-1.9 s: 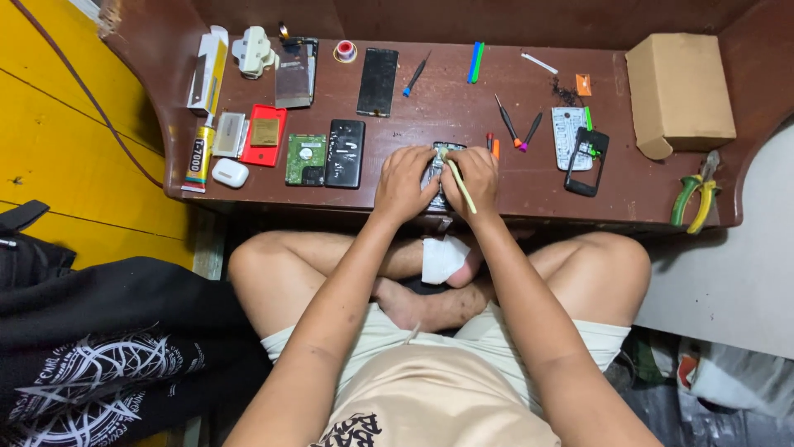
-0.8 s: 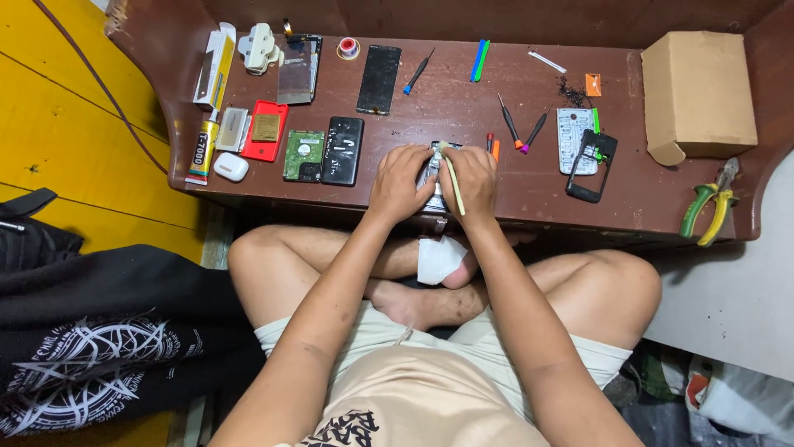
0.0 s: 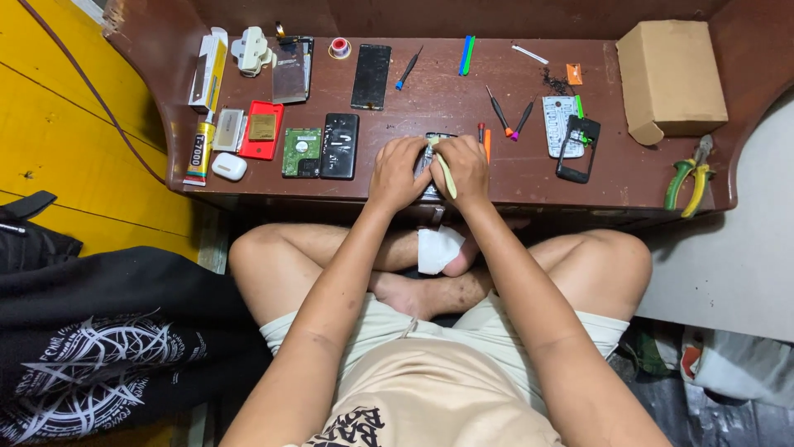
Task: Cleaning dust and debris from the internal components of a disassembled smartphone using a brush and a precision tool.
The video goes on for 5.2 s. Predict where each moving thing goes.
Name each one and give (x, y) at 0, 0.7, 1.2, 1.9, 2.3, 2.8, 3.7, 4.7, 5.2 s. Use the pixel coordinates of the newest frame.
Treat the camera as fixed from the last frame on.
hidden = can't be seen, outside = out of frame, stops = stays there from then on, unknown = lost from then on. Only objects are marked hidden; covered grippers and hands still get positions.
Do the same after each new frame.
pale green brush: (444, 171) (446, 173) (444, 173) (444, 173) (445, 173) (446, 173) (445, 172) (462, 177) (462, 174)

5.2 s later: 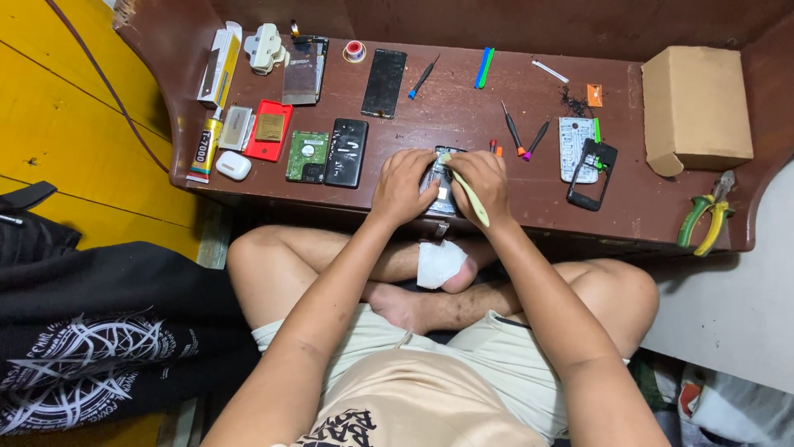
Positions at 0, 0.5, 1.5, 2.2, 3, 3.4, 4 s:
pale green brush: (466, 191) (463, 192) (460, 186) (463, 180) (459, 183) (460, 177) (461, 175)

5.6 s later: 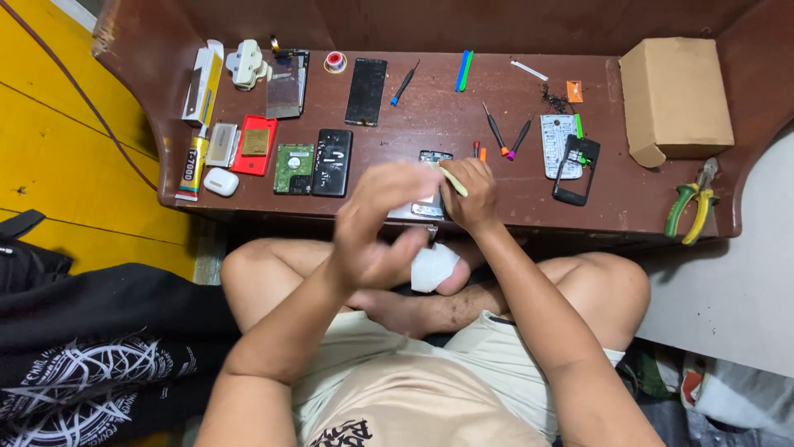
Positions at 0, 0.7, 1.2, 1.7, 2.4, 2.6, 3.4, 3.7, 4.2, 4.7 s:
pale green brush: (453, 181) (449, 179) (446, 170) (445, 182) (449, 166) (441, 171) (443, 161) (443, 161) (441, 166) (443, 169)

